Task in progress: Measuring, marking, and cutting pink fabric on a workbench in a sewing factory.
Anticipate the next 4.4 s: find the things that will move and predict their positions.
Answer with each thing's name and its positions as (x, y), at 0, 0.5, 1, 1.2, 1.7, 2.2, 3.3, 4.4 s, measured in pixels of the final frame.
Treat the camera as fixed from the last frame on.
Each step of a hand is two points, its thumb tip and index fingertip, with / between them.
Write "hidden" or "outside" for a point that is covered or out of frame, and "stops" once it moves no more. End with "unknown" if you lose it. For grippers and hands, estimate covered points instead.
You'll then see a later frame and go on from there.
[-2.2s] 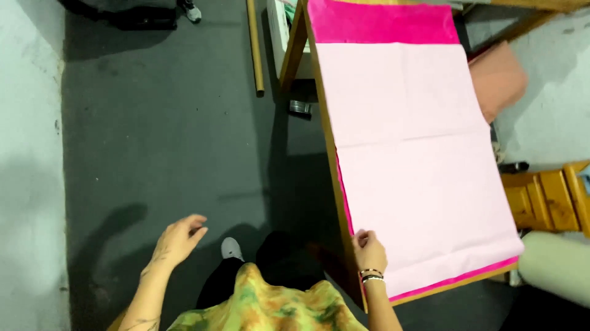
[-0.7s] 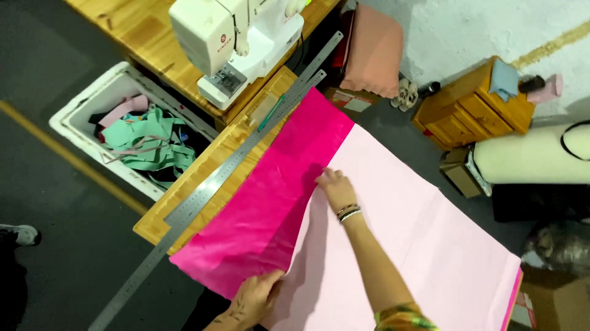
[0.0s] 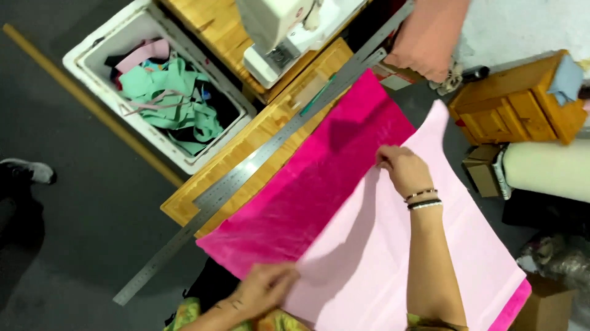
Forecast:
light pink fabric sheet: (406, 253) (376, 225) (373, 221) (373, 222) (375, 233) (377, 274) (356, 259) (358, 225)
left hand: (294, 277)/(299, 275) (239, 231)/(239, 225) (235, 230)/(234, 232) (236, 230)/(235, 229) (222, 245)/(220, 234) (207, 249)/(196, 246) (280, 317)/(268, 307) (271, 312)/(262, 305)
right hand: (382, 164)/(381, 163) (327, 137)/(325, 134) (333, 140)/(327, 117) (333, 143)/(351, 128) (310, 155)/(332, 132) (364, 319)/(368, 305) outside outside

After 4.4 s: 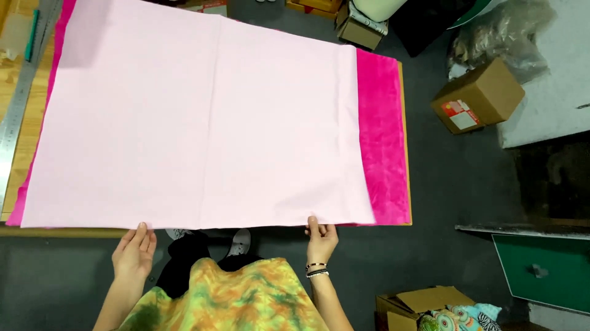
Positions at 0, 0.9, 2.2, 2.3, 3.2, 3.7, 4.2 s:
light pink fabric sheet: (210, 120) (208, 124) (235, 116) stops
left hand: (144, 227)/(136, 229) (149, 223)/(141, 229) (311, 233)/(309, 232) (343, 218)/(347, 214) (369, 201)/(383, 191) (372, 203)/(386, 194) (412, 188)/(413, 181)
right hand: (312, 218)/(313, 221) (309, 219)/(313, 223) (365, 231)/(367, 234) (377, 222)/(377, 230) (376, 221)/(375, 223) (377, 222)/(375, 225) (437, 263)/(434, 265)

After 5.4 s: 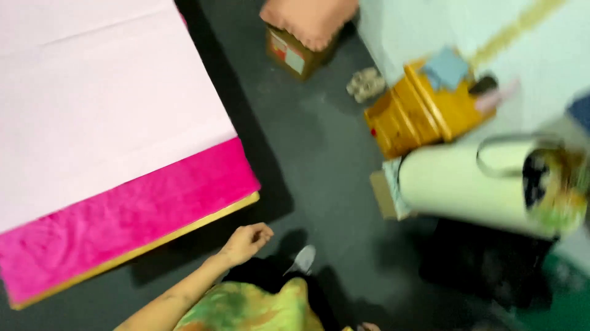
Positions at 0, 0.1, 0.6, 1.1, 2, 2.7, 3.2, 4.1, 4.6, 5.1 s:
light pink fabric sheet: (83, 74) (83, 74) (83, 74) (83, 74) (98, 43) (110, 21) (110, 21) (112, 26) (113, 23) (97, 19)
left hand: (265, 238)/(270, 238) (272, 224)/(276, 221) (266, 132)/(272, 135) (228, 35)/(234, 38) outside/(183, 6) outside outside outside stops
right hand: (370, 299)/(377, 295) (378, 261)/(385, 258) (296, 97)/(293, 92) (320, 32)/(321, 35) outside outside outside outside outside outside

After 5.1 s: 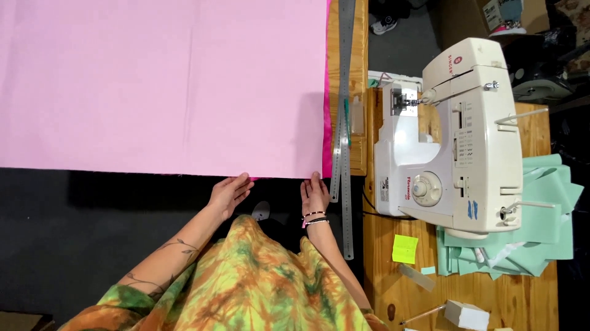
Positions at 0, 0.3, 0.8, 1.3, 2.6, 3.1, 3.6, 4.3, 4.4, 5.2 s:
light pink fabric sheet: (180, 69) (178, 73) (174, 75) (191, 79) (161, 78) (155, 64) (157, 64) (161, 61) (159, 60) (164, 56)
left hand: (248, 173)/(244, 180) (248, 172)/(243, 178) (250, 175)/(246, 177) (179, 166)/(179, 169) (79, 164)/(84, 166) (87, 167)/(90, 165) (88, 164)/(95, 167) (33, 153)/(44, 159) (32, 153)/(41, 159) (38, 153)/(45, 158)
right hand: (313, 171)/(316, 178) (307, 173)/(315, 178) (276, 172)/(276, 177) (262, 173)/(269, 178) (127, 171)/(136, 174) (116, 166)/(123, 171) (112, 166)/(123, 171) (92, 163)/(99, 168) (82, 160)/(90, 164) (50, 156)/(58, 167)

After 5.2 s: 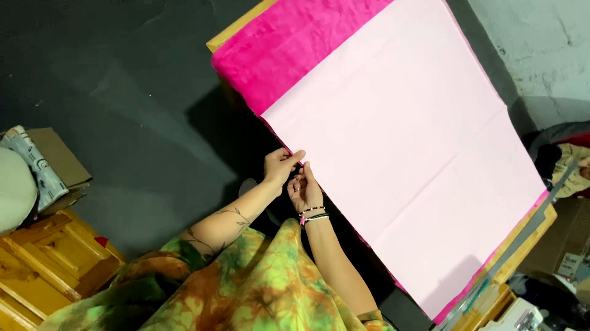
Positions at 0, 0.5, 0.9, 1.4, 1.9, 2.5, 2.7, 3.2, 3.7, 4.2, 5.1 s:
light pink fabric sheet: (419, 156) (416, 150) (418, 142) (415, 150) (415, 150) (415, 150) (415, 150) (415, 150) (415, 150) (417, 123) (432, 108)
left hand: (303, 153)/(297, 154) (274, 120)/(268, 122) (269, 117)/(260, 113) (117, 57)/(126, 58) outside outside outside outside outside outside outside
right hand: (308, 162)/(301, 169) (297, 162)/(288, 170) (291, 121)/(291, 121) (260, 97)/(282, 115) (226, 15)/(237, 30) outside outside outside outside outside outside

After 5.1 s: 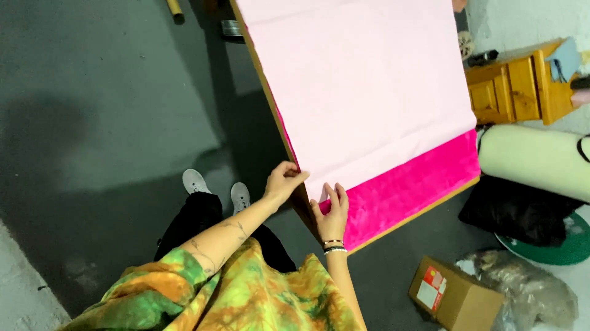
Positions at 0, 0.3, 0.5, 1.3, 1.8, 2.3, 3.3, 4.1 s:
light pink fabric sheet: (360, 60) (361, 43) (357, 34) (348, 14) (354, 11) (348, 2) (353, 6) (353, 6)
left hand: (308, 175)/(300, 171) (287, 122)/(283, 120) (276, 103)/(271, 96) (243, 9)/(238, 6) outside outside outside outside
right hand: (312, 201)/(326, 184) (313, 202)/(326, 185) (316, 203)/(328, 187) (269, 46)/(270, 39) (250, 18)/outside outside outside outside

